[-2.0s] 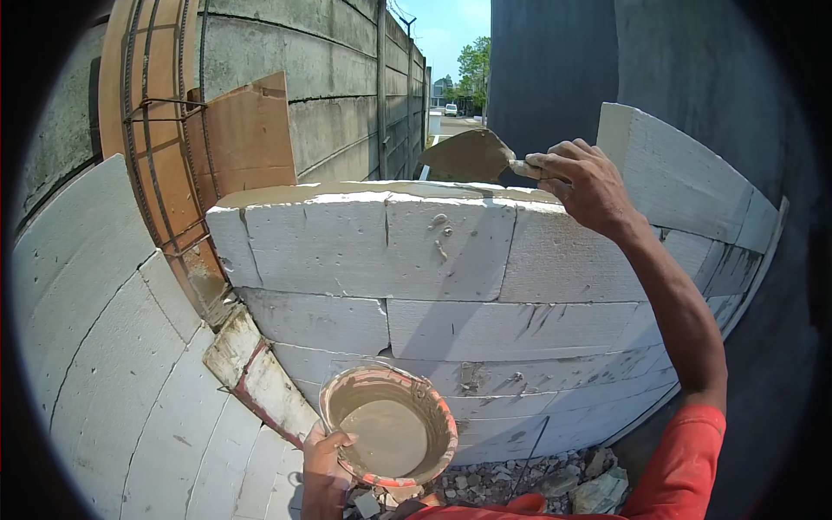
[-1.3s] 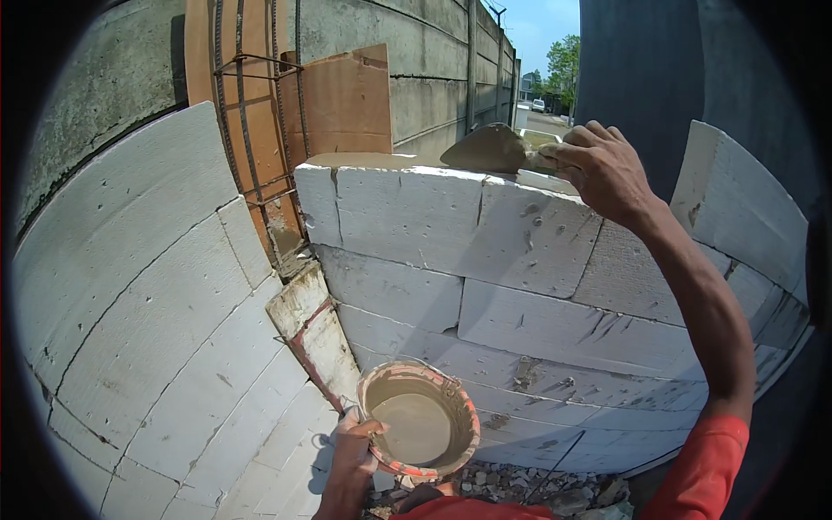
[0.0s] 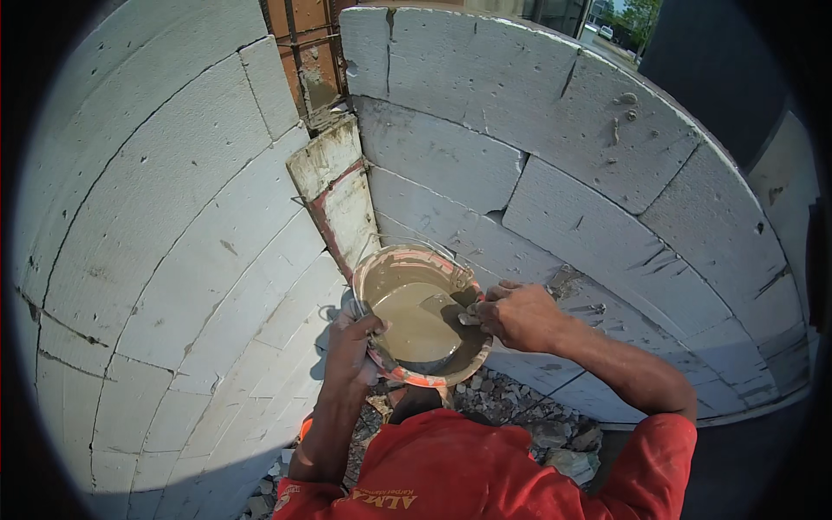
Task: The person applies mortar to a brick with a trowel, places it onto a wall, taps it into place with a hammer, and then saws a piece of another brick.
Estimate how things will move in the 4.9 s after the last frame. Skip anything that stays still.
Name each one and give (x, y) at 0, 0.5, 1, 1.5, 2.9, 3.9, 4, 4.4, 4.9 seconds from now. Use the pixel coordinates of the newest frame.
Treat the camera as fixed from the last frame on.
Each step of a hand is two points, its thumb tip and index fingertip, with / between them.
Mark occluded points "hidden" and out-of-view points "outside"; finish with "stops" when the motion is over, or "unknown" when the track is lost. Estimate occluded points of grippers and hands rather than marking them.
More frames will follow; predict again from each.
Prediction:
orange mortar bucket: (421, 316) (431, 234) (459, 285) (461, 301) (425, 388) outside outside outside outside
trowel with wooden handle: (458, 315) (574, 39) (642, 41) (710, 85) (435, 409) outside outside outside outside
left hand: (378, 328)/(375, 303) (369, 247)/(376, 200) (409, 287)/(419, 250) (421, 306)/(425, 276) (404, 379)/(412, 369) (439, 516)/(449, 516) outside outside outside
right hand: (490, 326)/(479, 313) (654, 101)/(648, 77) (712, 101)/(706, 76) (752, 182)/(758, 146) (417, 419)/(425, 412) outside outside outside outside

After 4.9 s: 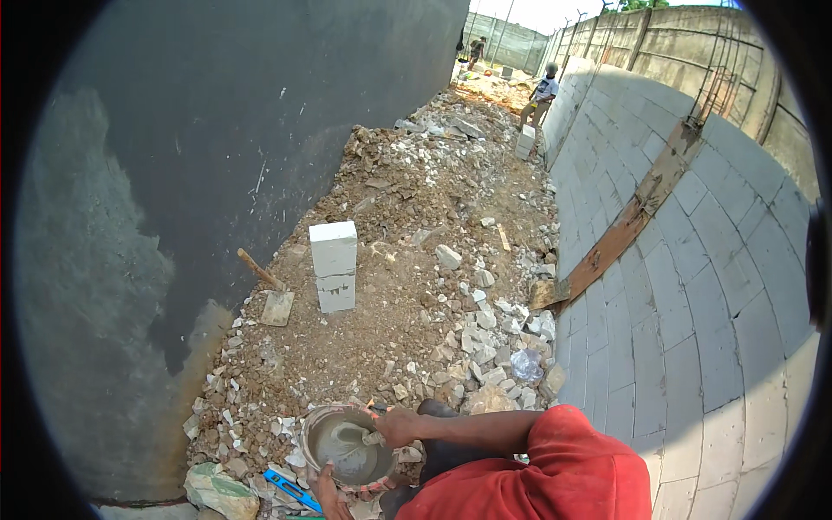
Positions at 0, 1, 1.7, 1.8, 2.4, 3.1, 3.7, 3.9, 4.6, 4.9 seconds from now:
orange mortar bucket: (348, 448) (353, 269) (307, 257) (307, 257) (319, 267) (352, 280) (349, 273) (341, 278) (311, 337) (311, 334)
trowel with wooden handle: (355, 435) (361, 242) (330, 211) (332, 213) (333, 212) (361, 224) (321, 223) (296, 218) (308, 295) (308, 318)
left hand: (330, 465)/(317, 451) (342, 288)/(324, 287) (300, 273)/(284, 274) (300, 275)/(285, 275) (321, 294)/(303, 297) (358, 311)/(342, 314) (364, 304)/(347, 311) (358, 311)/(340, 319) (323, 357)/(319, 361) (320, 358)/(317, 363)
right hand: (384, 442)/(389, 430) (394, 258)/(388, 257) (364, 223)/(357, 219) (366, 224)/(359, 220) (362, 227)/(357, 225) (391, 236)/(387, 239) (338, 224)/(338, 227) (318, 222)/(318, 226) (344, 293)/(341, 298) (329, 333)/(333, 339)

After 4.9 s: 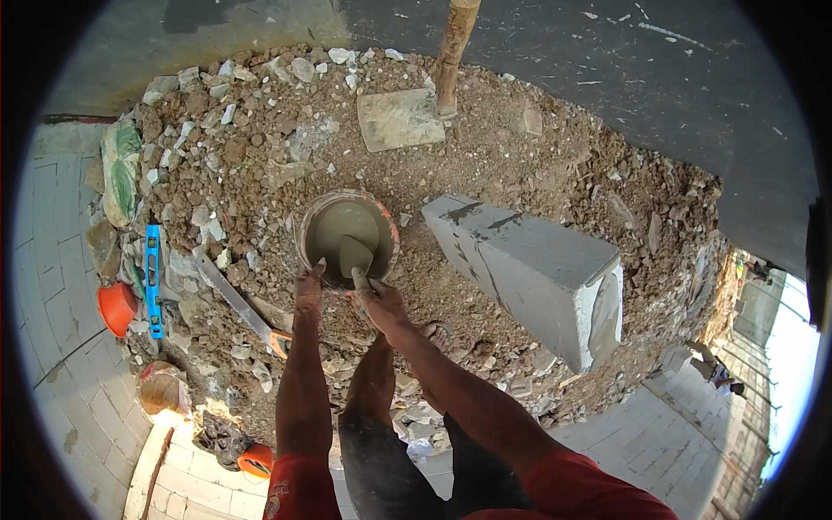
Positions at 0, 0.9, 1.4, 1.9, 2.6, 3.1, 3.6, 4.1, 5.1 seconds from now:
orange mortar bucket: (347, 238) (325, 268) stops
trowel with wooden handle: (356, 263) (331, 290) stops
large cracked white concrete block: (530, 277) (530, 277) (530, 277) (486, 272) (472, 263) (461, 236) (446, 247) (563, 246) (499, 280)
left hand: (315, 267)/(310, 254) (399, 361)/(381, 341) (523, 418)/(577, 372) (513, 377)/(586, 346) (524, 349)/(591, 311) (542, 326)/(606, 240) (564, 300)/(574, 236) (524, 322)/(572, 285) (529, 307)/(488, 306)
right hand: (354, 292)/(350, 293) (495, 435)/(469, 435) (486, 336)/(506, 309) (429, 284)/(460, 253) (451, 253)/(431, 241) (427, 269)/(413, 242) (416, 273)/(399, 263) (529, 320)/(526, 256) (559, 261)/(519, 234)

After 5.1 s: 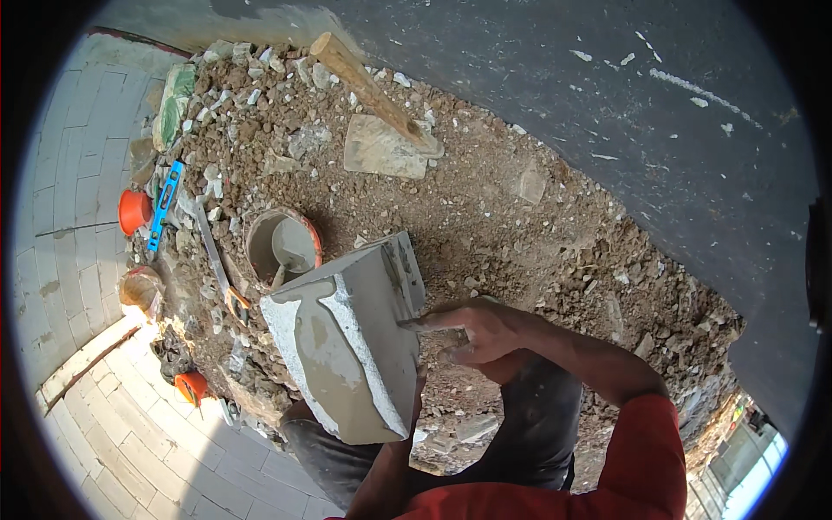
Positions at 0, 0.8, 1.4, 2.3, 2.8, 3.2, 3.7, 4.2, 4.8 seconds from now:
large cracked white concrete block: (351, 338) (325, 369) (329, 301) (359, 235) (329, 283) (105, 446) hidden hidden hidden
left hand: (432, 381)/(400, 358) (412, 340)/(337, 325) (428, 310)/(374, 303) (410, 280)/(417, 255) (404, 298)/(405, 273) (269, 401)/(264, 366) (126, 437)/(114, 416) (139, 469)/(130, 460) (127, 450)/(120, 446)
right hand: (449, 356)/(413, 307) (386, 313)/(248, 353) (351, 312)/(242, 334) (377, 290)/(236, 279) (295, 426)/(192, 393) unknown

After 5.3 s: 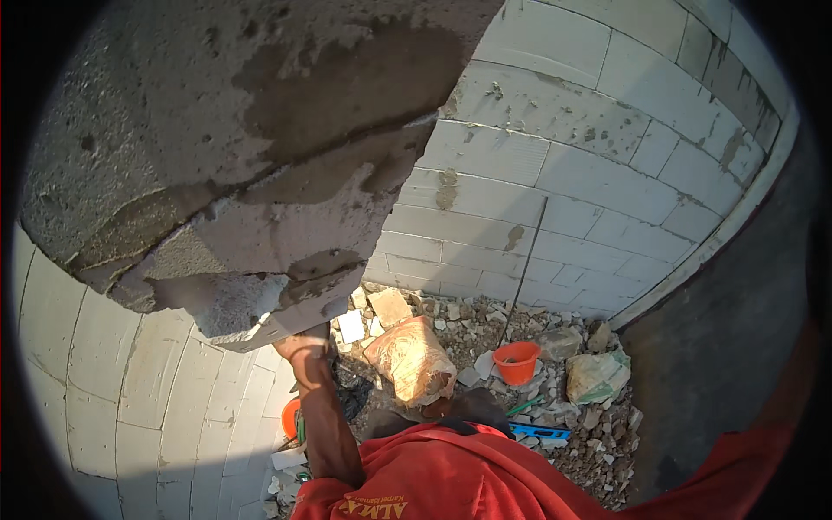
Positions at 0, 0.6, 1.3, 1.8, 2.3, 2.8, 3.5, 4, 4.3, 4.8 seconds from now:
large cracked white concrete block: (254, 143) outside outside outside outside outside outside outside outside outside
left hand: (267, 311)/(280, 287) (236, 126)/(244, 110) outside outside outside outside outside outside outside outside

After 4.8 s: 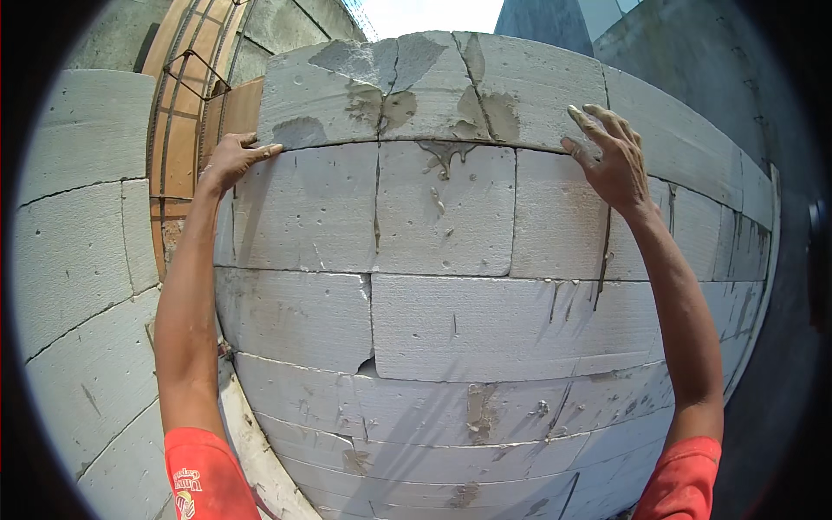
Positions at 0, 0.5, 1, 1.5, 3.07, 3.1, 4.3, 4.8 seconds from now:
large cracked white concrete block: (433, 94) (420, 94) (414, 90) (411, 87) (444, 97) (444, 89) (430, 95) (430, 95)
left hand: (280, 150)/(259, 142) (306, 152)/(256, 141) (324, 152)/(260, 142) (277, 158)/(268, 156) (270, 155)/(256, 167) (265, 152)/(251, 167) (282, 155)/(264, 158) (341, 362)/(313, 321)
right hand: (566, 144)/(576, 104) (523, 181)/(542, 146) (426, 177)/(429, 137) (386, 180)/(381, 142) (496, 161)/(514, 132) (534, 163)/(555, 138) (576, 193)/(592, 168) (527, 430)/(536, 406)

